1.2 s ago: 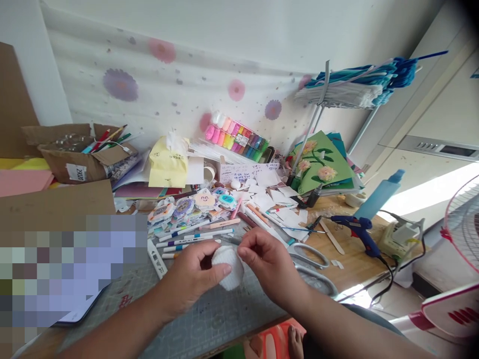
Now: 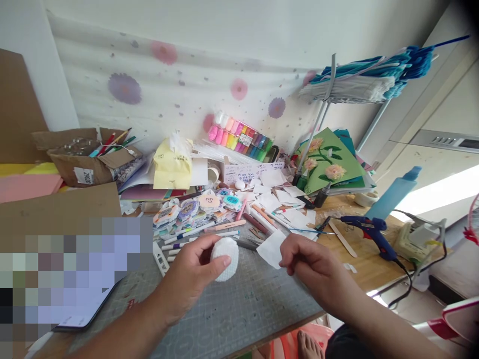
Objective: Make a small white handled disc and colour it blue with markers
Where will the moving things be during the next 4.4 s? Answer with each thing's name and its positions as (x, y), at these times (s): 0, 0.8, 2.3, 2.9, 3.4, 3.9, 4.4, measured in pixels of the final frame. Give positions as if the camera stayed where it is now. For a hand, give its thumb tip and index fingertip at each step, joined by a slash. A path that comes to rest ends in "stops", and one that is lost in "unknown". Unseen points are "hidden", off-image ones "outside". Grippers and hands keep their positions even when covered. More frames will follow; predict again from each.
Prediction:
white textured disc: (225, 258) (230, 298) hidden hidden hidden hidden hidden
left hand: (233, 253)/(232, 250) (238, 281)/(239, 262) (320, 346)/(311, 319) (307, 314)/(317, 318) (338, 310)/(327, 310) (350, 314)/(354, 325) (379, 354)/outside
right hand: (292, 264)/(290, 273) (323, 263)/(319, 252) outside/(372, 257) outside/(409, 256) unknown

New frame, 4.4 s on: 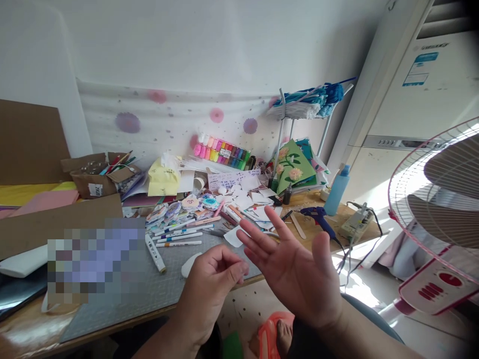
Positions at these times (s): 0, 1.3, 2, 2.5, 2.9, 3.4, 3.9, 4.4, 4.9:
white textured disc: (191, 265) (191, 265) (191, 265) (194, 261) (201, 241) (207, 223) (202, 222) (201, 223) (200, 232)
left hand: (247, 261)/(241, 272) (199, 239)/(255, 248) (203, 275)/(220, 255) (199, 271)/(193, 265) (212, 253)/(206, 243) (209, 229)/(209, 237) (202, 236)/(204, 234) (203, 238)/(204, 232) (204, 246)/(207, 241)
right hand: (324, 225)/(266, 207) (243, 240)/(249, 247) (255, 254)/(260, 262) (252, 251)/(247, 249) (216, 242)/(214, 231) (213, 224)/(216, 222) (206, 233)/(209, 232) (207, 233)/(207, 230) (212, 236)/(211, 228)

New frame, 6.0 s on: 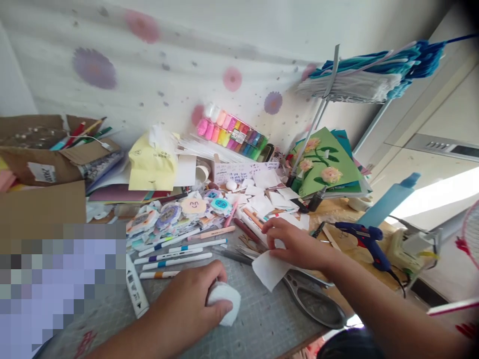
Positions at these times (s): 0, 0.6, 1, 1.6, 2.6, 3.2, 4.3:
white textured disc: (225, 302) (218, 325) stops
white square tissue sheet: (270, 267) (252, 257) (242, 271) (240, 268) (241, 278) (232, 275) (218, 255)
left hand: (221, 307)/(222, 297) (245, 261)/(243, 260) (235, 267)/(227, 278) (235, 254)/(233, 261) (245, 276)/(236, 279) (242, 272)/(232, 273) (230, 250)/(224, 239)
right hand: (273, 252)/(273, 254) (263, 243)/(273, 251) (252, 266)/(242, 266) (250, 258)/(240, 262) (252, 267)/(245, 267) (238, 269)/(247, 276) (301, 276)/(289, 265)

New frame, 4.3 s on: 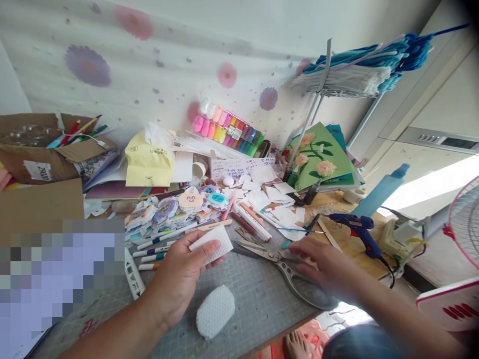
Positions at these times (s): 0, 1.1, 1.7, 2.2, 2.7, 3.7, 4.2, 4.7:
white square tissue sheet: (213, 243) (207, 241) (204, 245) (203, 246) (202, 247) (198, 240) (212, 254) (214, 257)
large grey-handled scissors: (283, 262) hidden (253, 281) (252, 283) (251, 281) (268, 253) (275, 241) (251, 231)
narrow white tissue strip: hidden hidden hidden hidden hidden (215, 234) (230, 255) (234, 264)
left hand: (225, 238)/(220, 229) (214, 233)/(212, 227) (214, 234)/(214, 227) (214, 235)/(214, 227) (215, 233)/(213, 225) (209, 232)/(198, 226) (227, 249)/(212, 257) (224, 243)/(219, 236)

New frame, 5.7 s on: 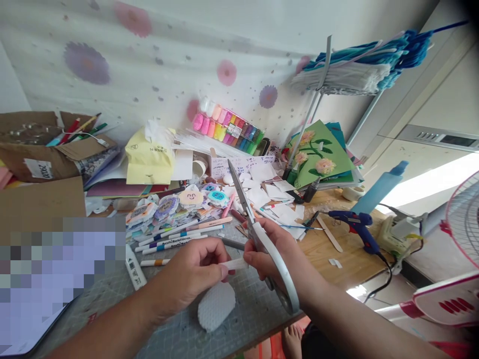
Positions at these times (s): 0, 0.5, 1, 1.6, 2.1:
large grey-handled scissors: (255, 228) (259, 231) (264, 252) (270, 283) (270, 285)
narrow white tissue strip: (236, 264) (229, 253) (220, 240) (223, 245) (222, 246)
left hand: (232, 266)/(224, 272) (238, 253)/(233, 263) (226, 239)/(221, 250) (230, 243)/(223, 255) (229, 244)/(225, 255)
right hand: (245, 259)/(246, 233) (236, 253)/(247, 233) unknown

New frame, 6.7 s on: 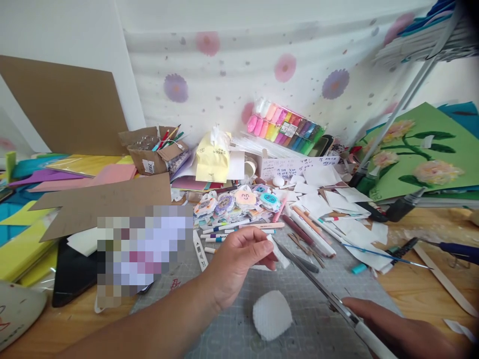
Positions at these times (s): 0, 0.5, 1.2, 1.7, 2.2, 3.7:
large grey-handled scissors: hidden hidden (333, 314) (327, 303) hidden (389, 279)
narrow white tissue strip: (278, 252) (277, 250) (284, 262) (282, 259) (280, 257) (291, 269)
left hand: (276, 244)/(272, 250) (277, 243)/(270, 254) (283, 254)/(273, 263) (281, 251)/(273, 262) (278, 249)/(273, 261) (286, 266)/(273, 269)

